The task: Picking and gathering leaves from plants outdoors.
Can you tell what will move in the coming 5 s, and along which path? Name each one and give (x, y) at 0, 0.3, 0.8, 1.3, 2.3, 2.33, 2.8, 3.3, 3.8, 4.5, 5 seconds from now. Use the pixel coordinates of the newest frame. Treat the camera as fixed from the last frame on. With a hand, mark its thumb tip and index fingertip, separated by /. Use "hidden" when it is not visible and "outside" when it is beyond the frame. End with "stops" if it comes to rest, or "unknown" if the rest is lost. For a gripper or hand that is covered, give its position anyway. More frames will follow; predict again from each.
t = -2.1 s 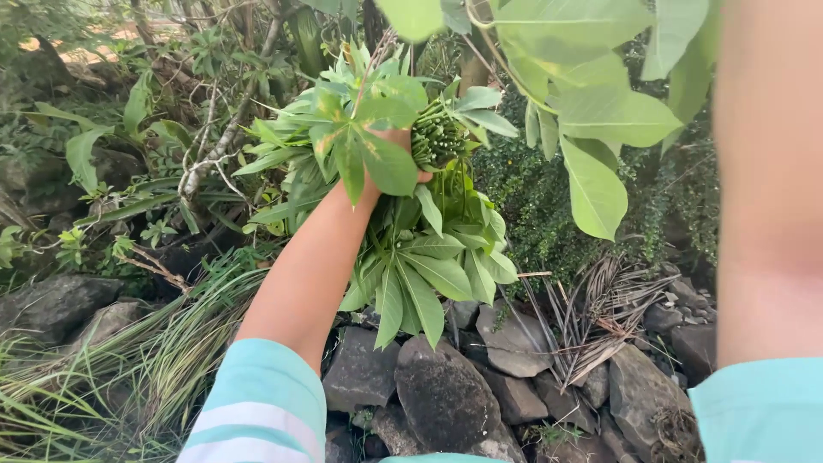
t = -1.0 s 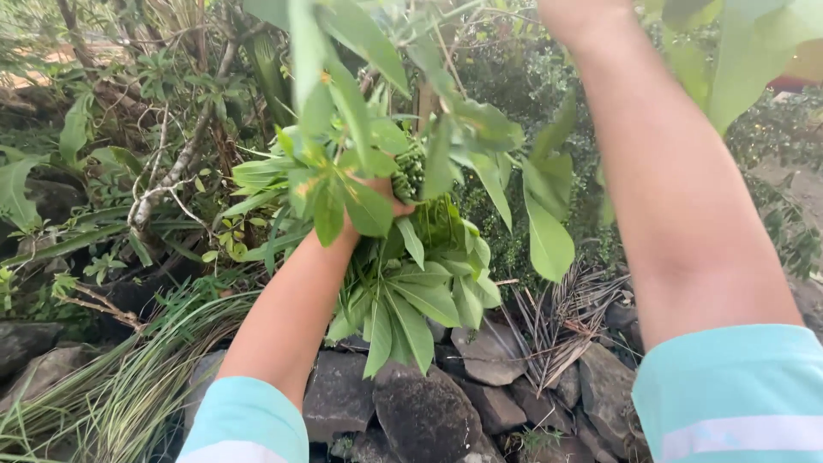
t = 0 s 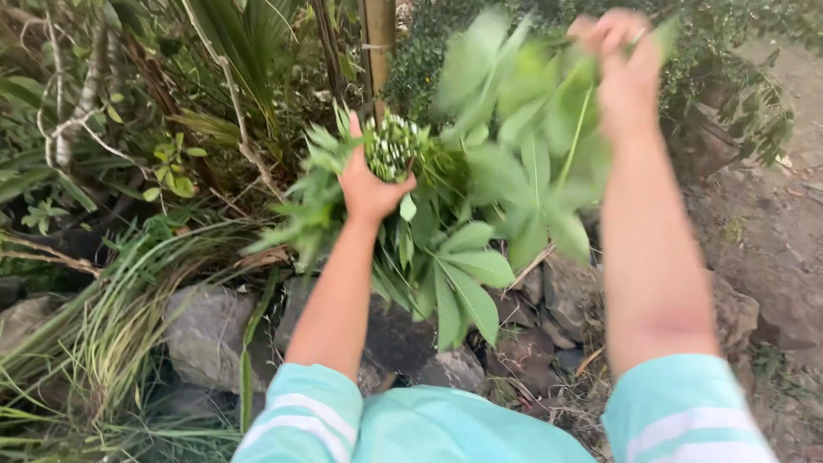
large bundle of green cassava leaves: (399, 206) (390, 313) (365, 430) outside outside outside outside outside outside outside outside
small sprig of green cassava leaves: (540, 141) (482, 285) (484, 369) hidden hidden hidden hidden hidden hidden hidden hidden
left hand: (415, 175)/(349, 112) (404, 284)/(339, 244) (365, 398)/(313, 372) outside outside outside outside outside outside outside outside
right hand: (613, 35)/(614, 24) (496, 182)/(489, 185) (398, 360)/(403, 347) outside/(404, 441) outside outside outside outside outside outside outside

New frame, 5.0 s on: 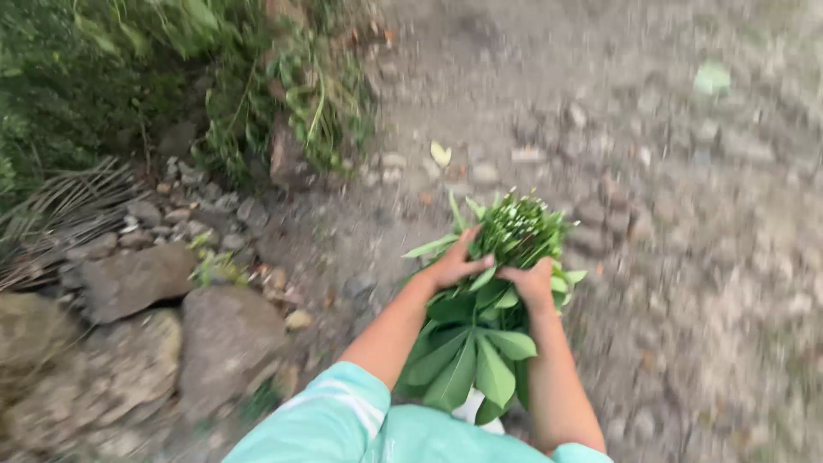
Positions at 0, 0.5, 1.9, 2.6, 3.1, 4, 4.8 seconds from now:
large bundle of green cassava leaves: (491, 277) (448, 326) (371, 430) (373, 389) (393, 416) (416, 421) (457, 359)
left hand: (492, 265)/(480, 228) (445, 338)/(440, 257) (379, 399)/(383, 332) (382, 380)/(379, 309) (399, 389)/(405, 318) (427, 393)/(439, 324) (455, 348)/(488, 296)
right hand: (497, 272)/(505, 250) (448, 309)/(458, 280) (369, 398)/(393, 364) (372, 372)/(395, 343) (392, 390)/(420, 356) (420, 397)/(451, 370) (458, 341)/(506, 326)

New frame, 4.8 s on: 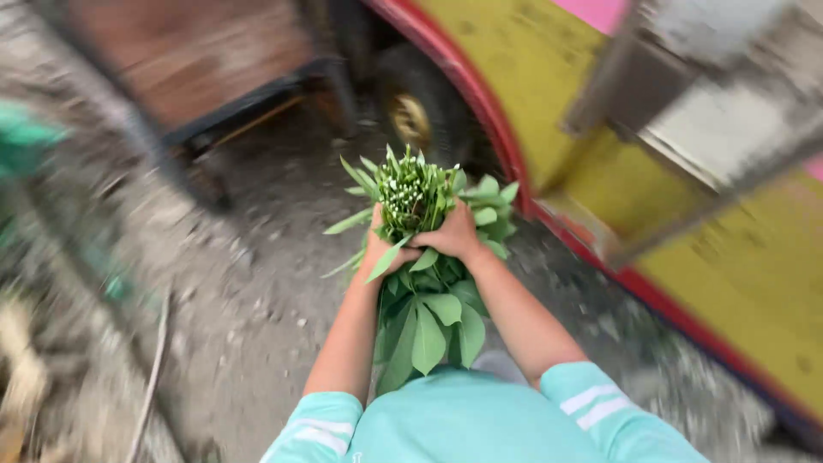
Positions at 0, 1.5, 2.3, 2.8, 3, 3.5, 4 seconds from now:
large bundle of green cassava leaves: (422, 244) outside outside outside outside outside hidden
left hand: (424, 252)/(398, 200) outside outside outside outside outside outside
right hand: (413, 240)/(423, 196) outside outside outside outside outside outside

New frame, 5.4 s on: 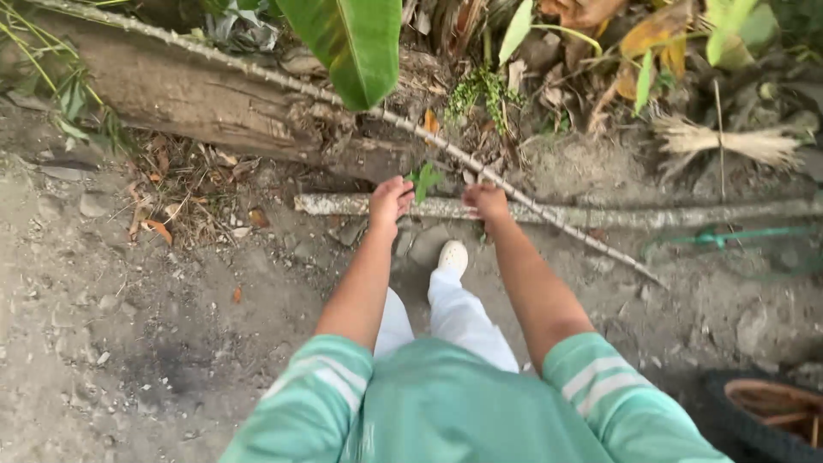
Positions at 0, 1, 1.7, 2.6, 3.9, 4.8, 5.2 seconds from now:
long knobby cassava stalk with wilted leaves: (321, 94) (420, 115) (633, 111) outside outside outside outside
left hand: (400, 187)/(401, 182) (397, 168)/(395, 164) (387, 98)/(417, 87) (672, 73)/(691, 79) (706, 120)/(716, 106) outside outside
right hand: (467, 192)/(464, 197) (492, 132)/(482, 129) outside outside outside outside outside

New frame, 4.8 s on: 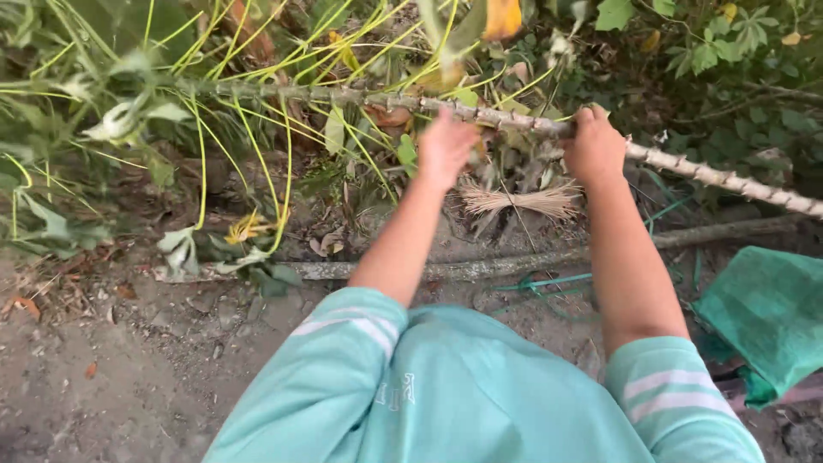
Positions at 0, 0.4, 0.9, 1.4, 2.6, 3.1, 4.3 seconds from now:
long knobby cassava stalk with wilted leaves: (495, 117) (485, 131) (476, 134) (468, 136) (431, 125) (438, 127) (456, 91)
left hand: (452, 111)/(467, 118) (388, 85)/(403, 81) (406, 94)/(421, 102) (418, 110)/(411, 102) (412, 115)/(396, 101) (418, 115)/(401, 108) (399, 65)/(413, 88)
right hand: (565, 139)/(577, 119) (531, 145)/(548, 130) (519, 114)/(531, 136) (528, 89)/(523, 91) (444, 112)/(458, 113) (448, 115)/(448, 115) (446, 115)/(468, 102)

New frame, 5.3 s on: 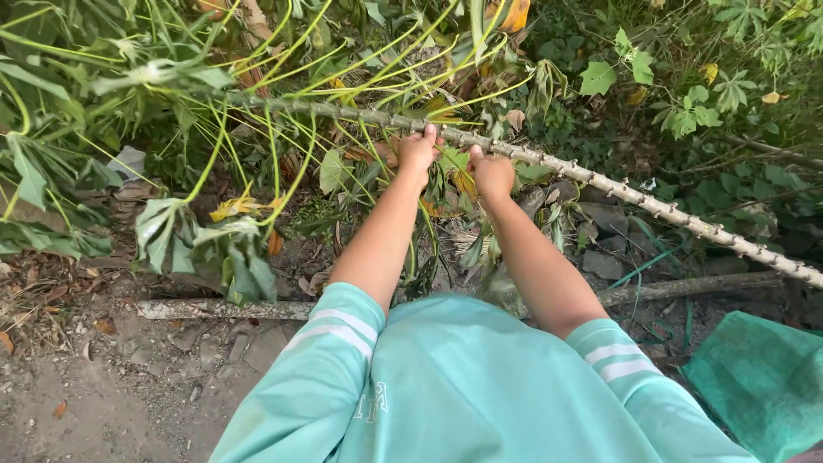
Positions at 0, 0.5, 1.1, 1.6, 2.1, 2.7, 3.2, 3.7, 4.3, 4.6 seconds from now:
long knobby cassava stalk with wilted leaves: (476, 140) (473, 137) (471, 164) (450, 152) (435, 167) (431, 173) (427, 178) (427, 179) (420, 169) (423, 168)
left hand: (435, 123)/(441, 136) (441, 125)/(445, 139) (421, 142)/(426, 152) (402, 135)/(422, 144) (400, 151)/(413, 154) (399, 153)/(414, 160) (393, 153)/(404, 158) (403, 163)/(407, 163) (399, 168)/(411, 167) (367, 155)/(392, 165)
right hand: (472, 147)/(473, 165) (445, 149)/(447, 154) (484, 117)/(464, 95) (422, 143)/(423, 132) (417, 167)/(424, 159) (409, 157)/(405, 154) (422, 169)/(422, 166) (424, 185)/(420, 162) (392, 155)/(392, 147) (393, 172)/(395, 154)

